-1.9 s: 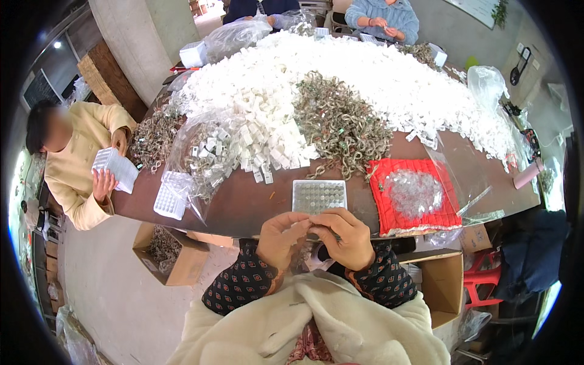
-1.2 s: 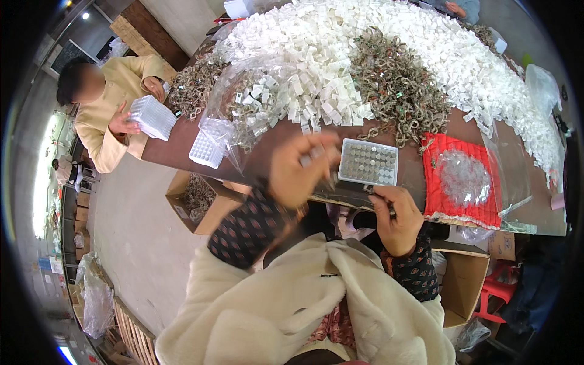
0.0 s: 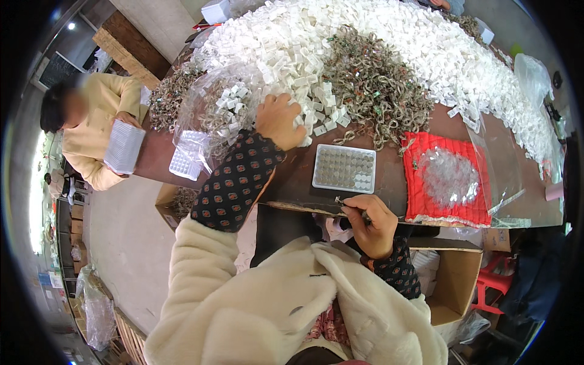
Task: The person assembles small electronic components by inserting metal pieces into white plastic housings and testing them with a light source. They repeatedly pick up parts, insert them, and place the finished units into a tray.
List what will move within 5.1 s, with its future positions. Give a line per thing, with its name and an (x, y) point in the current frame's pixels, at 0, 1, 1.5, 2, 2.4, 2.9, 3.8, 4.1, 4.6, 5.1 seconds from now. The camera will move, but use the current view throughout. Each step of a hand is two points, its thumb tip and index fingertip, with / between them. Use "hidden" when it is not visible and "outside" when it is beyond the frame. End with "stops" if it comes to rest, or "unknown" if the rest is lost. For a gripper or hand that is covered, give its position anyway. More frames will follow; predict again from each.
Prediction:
white hinged plastic battery housing: hidden (328, 184) (314, 194) (310, 195) (302, 197) (301, 195) (310, 190) (309, 190) (302, 195) (302, 194)
coiled LED wire with circuit board: (358, 212) (357, 180) (325, 204) (320, 207) (313, 213) (309, 214) (310, 207) (317, 208) (312, 212) (312, 218)
left hand: (298, 127)/(296, 113) (307, 185)/(310, 178) (311, 209)/(305, 183) (308, 213)/(307, 199) (307, 217)/(298, 206) (297, 212)/(293, 202) (306, 204)/(310, 188) (309, 210)/(308, 196) (306, 214)/(296, 201) (300, 211)/(294, 201)
right hand: (348, 209)/(351, 202) (358, 187)/(359, 178) (330, 211)/(332, 202) (326, 214)/(326, 208) (320, 222)/(317, 210) (316, 223)/(313, 208) (323, 213)/(315, 202) (325, 218)/(323, 203) (322, 218)/(320, 203) (316, 217)/(322, 206)

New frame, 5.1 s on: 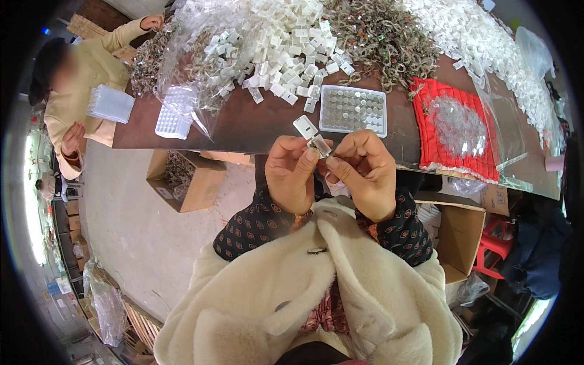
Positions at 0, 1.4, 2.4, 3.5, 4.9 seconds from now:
white hinged plastic battery housing: (312, 136) (330, 137) (329, 135) (327, 156) (346, 163)
coiled LED wire with circuit board: (326, 162) (328, 173) (327, 172) (320, 189) (339, 192)
left hand: (310, 155)/(303, 144) (322, 153)/(322, 142) (320, 147)/(320, 139) (317, 151)/(331, 146) (337, 157)/(336, 162)
right hand: (331, 161)/(337, 148) (350, 151)/(340, 138) (345, 142)/(342, 135) (337, 165)/(332, 156) (447, 146)/(451, 140)

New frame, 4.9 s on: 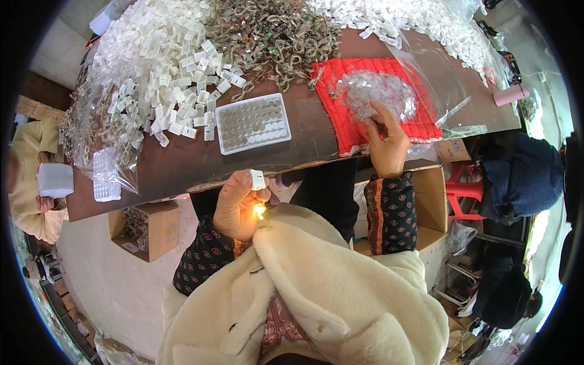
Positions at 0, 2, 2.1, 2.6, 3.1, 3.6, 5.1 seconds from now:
white hinged plastic battery housing: (257, 180) (254, 190) (253, 190) (247, 191) (212, 181) (191, 179) (217, 187)
coiled LED wire with circuit board: (259, 210) (251, 218) (251, 218) (245, 214) (226, 205) hidden hidden
white hinged plastic battery housing: hidden hidden hidden (199, 132) (203, 128) (185, 152) (223, 169)
left hand: (246, 177)/(248, 182) (241, 191)/(243, 181) (241, 191)/(243, 182) (237, 193)/(237, 184) (202, 174)/(211, 162) (199, 174)/(194, 157) (232, 181)/(232, 163)
right hand: (369, 122)/(371, 115) (264, 181)/(261, 176) (261, 182)/(259, 178) (258, 184)/(255, 182) (217, 115)/(209, 114) (209, 144)/(207, 138) (256, 168)/(245, 158)

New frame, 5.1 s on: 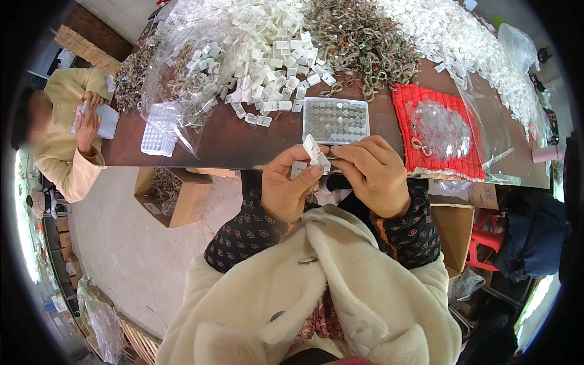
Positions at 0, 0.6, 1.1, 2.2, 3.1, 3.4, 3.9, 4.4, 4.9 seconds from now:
white hinged plastic battery housing: (298, 170) (285, 177) (281, 180) hidden hidden hidden hidden hidden hidden
white hinged plastic battery housing: (316, 154) (302, 160) (294, 159) (285, 147) (307, 148) (310, 151) (306, 151) (308, 147) (304, 153)
coiled LED wire with circuit board: (332, 162) (321, 172) (314, 180) (307, 186) (308, 186) (309, 189) (306, 191) (307, 188) (305, 199)
left hand: (317, 168)/(319, 151) (311, 176)/(306, 155) (304, 179)/(294, 162) (282, 160)/(279, 154) (298, 165)/(298, 154) stops
right hand: (342, 162)/(338, 150) (329, 173)/(323, 159) (320, 184)/(312, 168) (329, 162)/(330, 150) (323, 159)/(319, 151) (323, 160)/(317, 153) (343, 136)/(339, 127) (325, 152)/(323, 145) (322, 165)/(319, 146)

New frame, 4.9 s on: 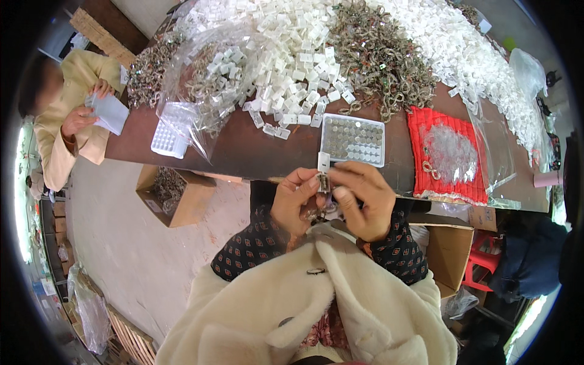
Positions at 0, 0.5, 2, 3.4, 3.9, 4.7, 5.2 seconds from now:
white hinged plastic battery housing: (324, 171) (320, 186) (342, 191) (342, 199) (327, 197) hidden hidden
coiled LED wire with circuit board: (318, 214) (318, 219) (339, 218) (331, 222) (331, 215) hidden hidden
coiled LED wire with circuit board: (431, 170) (431, 170) (431, 170) (431, 170) (406, 156) (353, 188) (351, 192)
white hinged plastic battery housing: hidden hidden hidden (279, 131) (279, 131) (276, 131) (337, 176)
left hand: (313, 178)/(317, 174) (308, 180)/(321, 177) (331, 187)/(339, 185) (337, 199)/(338, 190) (326, 180)/(336, 178) (267, 138)/(269, 131) (331, 188)/(328, 160)
right hand: (340, 184)/(339, 166) (330, 199)/(325, 185) (431, 176)/(434, 169) (356, 202)/(357, 197) (397, 156)/(401, 150) (356, 191)/(355, 183) (348, 194)/(345, 183)

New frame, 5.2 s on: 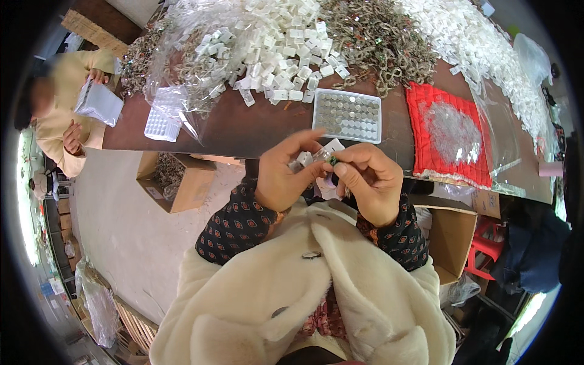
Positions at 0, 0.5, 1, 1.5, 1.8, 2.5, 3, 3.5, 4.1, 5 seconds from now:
coiled LED wire with circuit board: (336, 165) (343, 168) (330, 169) (321, 174) (324, 174) (302, 176) (300, 177) (308, 182) (304, 177) (307, 191)
white hinged plastic battery housing: (328, 151) (338, 154) (318, 151) (309, 151) (314, 153) (291, 139) (299, 140) (307, 143) (303, 140) (311, 152)
left hand: (323, 165)/(320, 136) (327, 172)/(331, 157) (317, 172)/(314, 154) (313, 173)/(304, 158) (314, 174)/(305, 160) (285, 153)/(286, 148) (291, 152)/(292, 144) (300, 156)/(303, 150) (295, 149)/(300, 147) (300, 159)/(303, 155)
right hand: (340, 170)/(336, 159) (346, 173)/(343, 159) (341, 171)/(340, 161) (328, 179)/(326, 168) (334, 176)/(335, 163) (336, 152)/(335, 141) (337, 135)/(332, 125) (323, 157)/(314, 143) (339, 136)/(330, 123) (322, 155)/(320, 138)

